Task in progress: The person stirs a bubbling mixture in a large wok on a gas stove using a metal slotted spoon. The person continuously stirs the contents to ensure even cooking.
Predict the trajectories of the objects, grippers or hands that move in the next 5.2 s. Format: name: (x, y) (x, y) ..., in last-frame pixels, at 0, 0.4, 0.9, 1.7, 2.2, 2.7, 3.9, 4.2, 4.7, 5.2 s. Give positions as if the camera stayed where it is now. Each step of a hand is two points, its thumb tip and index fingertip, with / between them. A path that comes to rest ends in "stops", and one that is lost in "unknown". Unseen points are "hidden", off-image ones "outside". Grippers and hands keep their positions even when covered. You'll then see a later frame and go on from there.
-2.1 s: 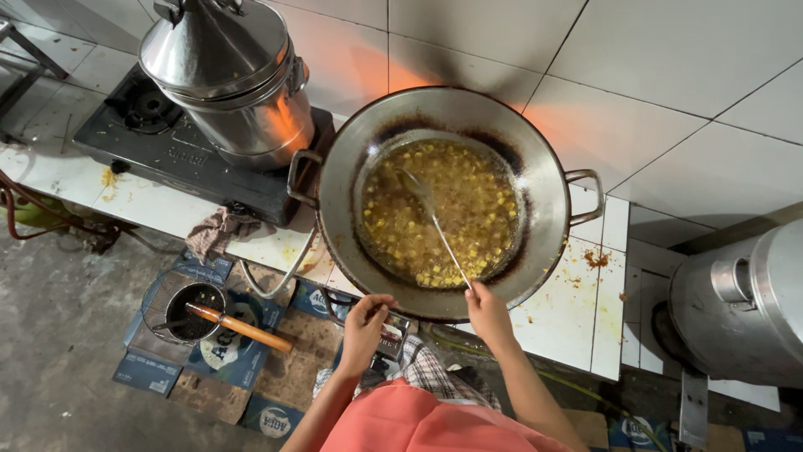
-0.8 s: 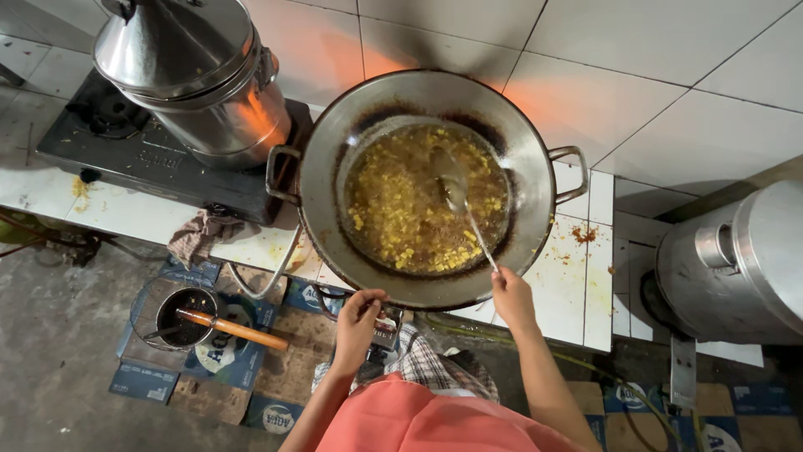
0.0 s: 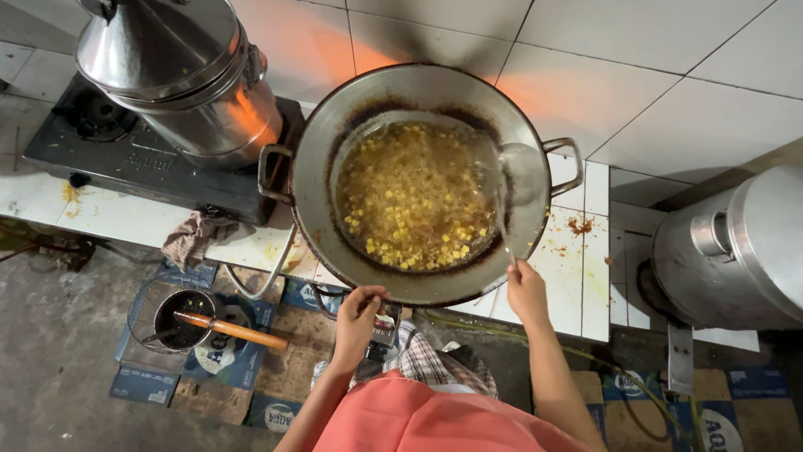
long metal slotted spoon: (501, 213) (422, 220) (438, 217) (520, 194) (495, 212) (462, 220) (440, 222) (440, 204) (422, 223) (436, 202)
right hand: (510, 266)/(511, 264) (468, 286)/(468, 291) (481, 279)/(483, 277) (534, 257)/(531, 254) (511, 265)/(507, 261) (482, 265)/(474, 263) (485, 282)/(480, 270) (491, 275)/(486, 262) (474, 282)/(471, 276) (479, 270)/(474, 265)

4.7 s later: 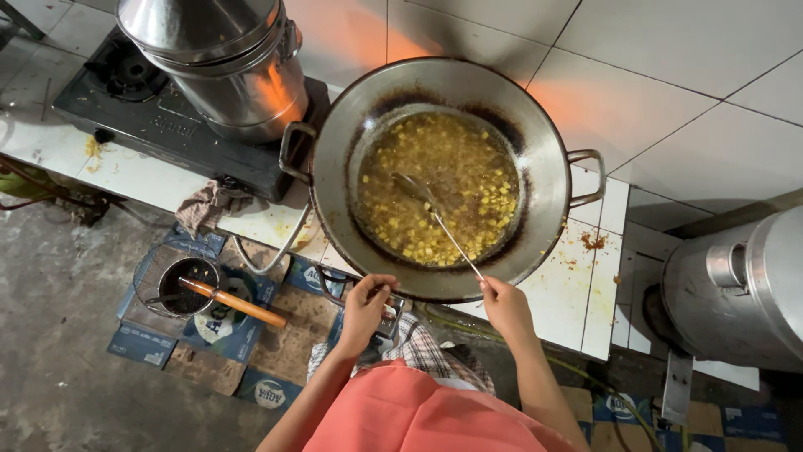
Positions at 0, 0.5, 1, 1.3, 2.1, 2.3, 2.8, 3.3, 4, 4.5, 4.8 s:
long metal slotted spoon: (437, 218) (454, 199) (438, 214) (469, 209) (473, 177) (482, 178) (497, 195) (474, 221) (480, 168) (507, 221) (551, 221)
left hand: (387, 286)/(394, 281) (383, 287)/(389, 280) (380, 283)/(387, 277) (363, 278)/(369, 272) (429, 277)/(432, 268) (447, 277)/(449, 269) (451, 280)/(450, 272) (449, 289)/(448, 280) (449, 290)/(450, 282) (458, 279)/(459, 271) (461, 272)/(463, 264)
right hand: (483, 283)/(480, 277) (489, 272)/(484, 266) (480, 281)/(475, 277) (492, 281)/(491, 277) (507, 226)/(507, 220) (522, 223)/(519, 218) (557, 224)/(550, 218) (539, 247)/(531, 244) (529, 210)/(524, 205) (566, 262)/(561, 255) (620, 283)/(610, 277)

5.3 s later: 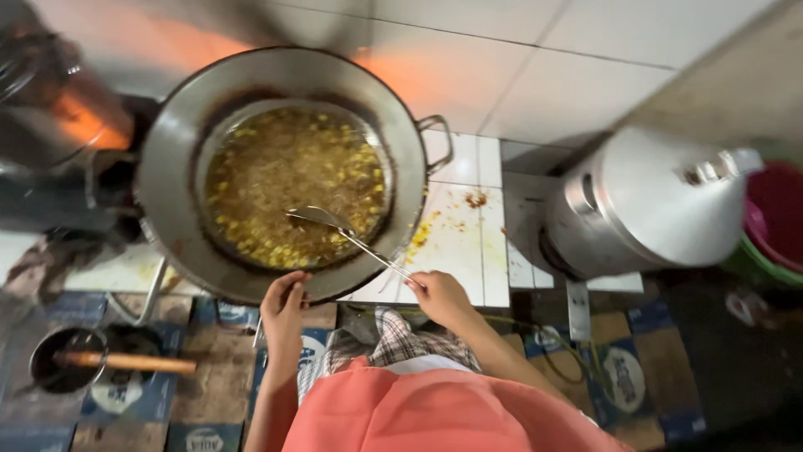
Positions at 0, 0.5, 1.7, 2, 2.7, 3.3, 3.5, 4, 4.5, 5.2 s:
long metal slotted spoon: (349, 235) (348, 192) (399, 161) (386, 191) (360, 210) (330, 177) (318, 143) (316, 165) (338, 203) (367, 202)
left hand: (298, 284)/(301, 274) (304, 280)/(307, 272) (333, 271)/(335, 262) (335, 271)/(336, 262) (346, 270)/(348, 261) (329, 282)/(331, 272) (327, 285)/(328, 275) (321, 295)/(320, 286) (330, 284)/(331, 274) (338, 282)/(339, 272)
right hand: (409, 285)/(408, 285) (398, 245)/(395, 245) (441, 202)/(435, 202) (430, 225)/(424, 226) (443, 256)/(434, 250) (407, 215)/(400, 212) (379, 178)/(381, 175) (368, 190)/(366, 186) (405, 228)/(400, 221) (445, 239)/(437, 236)

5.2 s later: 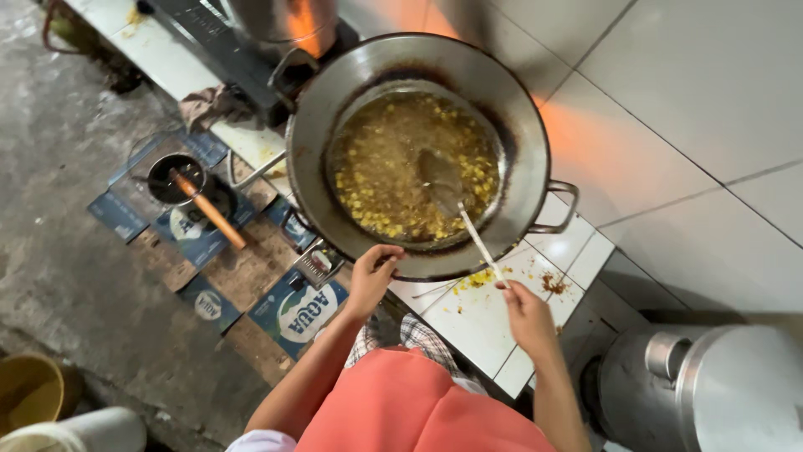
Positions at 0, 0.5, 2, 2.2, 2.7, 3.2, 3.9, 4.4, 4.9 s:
long metal slotted spoon: (463, 213) (438, 205) (453, 217) (477, 214) (473, 220) (451, 175) (417, 210) (426, 211) (460, 206)
left hand: (393, 259)/(400, 252) (385, 262)/(391, 256) (385, 252)/(391, 246) (385, 255)/(391, 248) (378, 259)/(384, 252) (361, 263)/(366, 255) stops
right hand: (506, 292)/(501, 284) (455, 275)/(454, 272) (496, 281)/(494, 275) (524, 284)/(519, 276) (514, 291)/(511, 283) (473, 232)/(470, 229) (477, 273)/(467, 270) (476, 276)/(468, 271) (495, 277)/(486, 271)

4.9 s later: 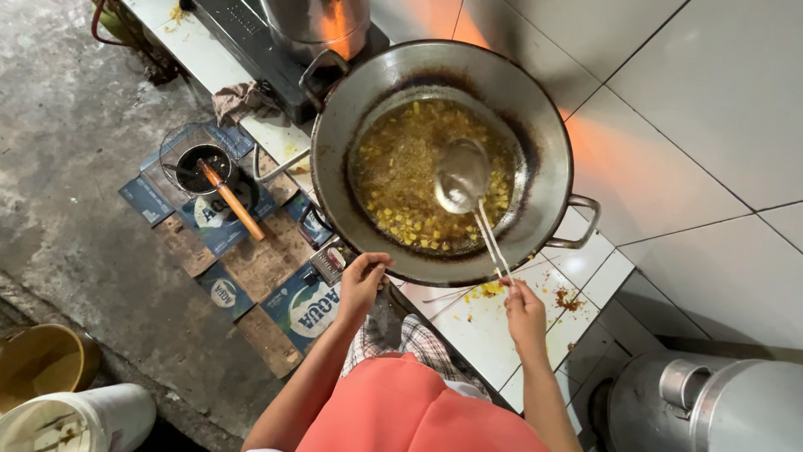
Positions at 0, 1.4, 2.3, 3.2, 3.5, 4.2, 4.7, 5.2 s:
long metal slotted spoon: (481, 213) (446, 114) (441, 126) (434, 168) (436, 167) (443, 193) (460, 167) (449, 197)
right hand: (511, 287)/(503, 280) (477, 160)/(480, 163) (482, 166)/(481, 163) (468, 217)/(468, 213) (486, 212)/(483, 205) (501, 234)/(494, 229) (503, 215)/(498, 210) (506, 241)/(500, 238)

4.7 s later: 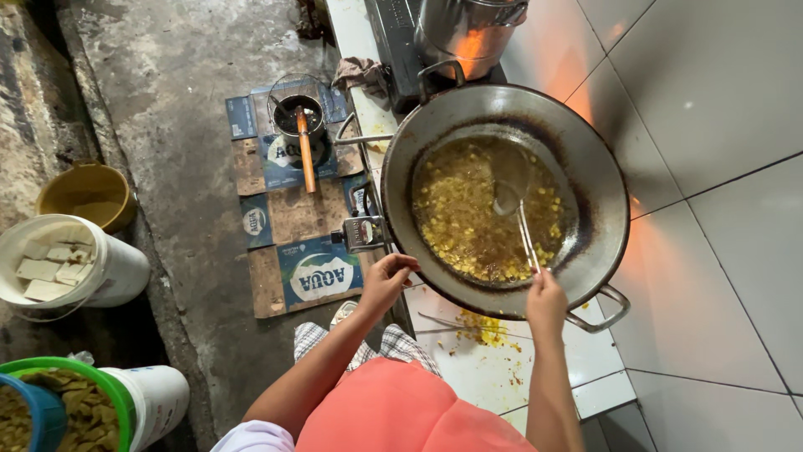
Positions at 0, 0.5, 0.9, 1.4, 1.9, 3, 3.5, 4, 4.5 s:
long metal slotted spoon: (521, 213) (496, 234) (562, 237) (579, 240) (542, 248) (480, 235) (458, 232) (451, 232) (459, 233)
left hand: (407, 267)/(415, 262) (412, 267)/(420, 263) (415, 266)/(422, 262) (410, 267)/(417, 263) (414, 272)/(421, 268) (412, 199)/(418, 200) (416, 200)/(422, 203) (416, 207)/(422, 211) (410, 218)/(417, 222)
right hand: (537, 275)/(534, 269) (527, 300)/(522, 296) (587, 302)/(582, 296) (583, 300)/(579, 294) (549, 308)/(545, 303) (445, 287)/(452, 286) (405, 300)/(414, 298) (392, 299)/(404, 298) (408, 292)/(417, 286)

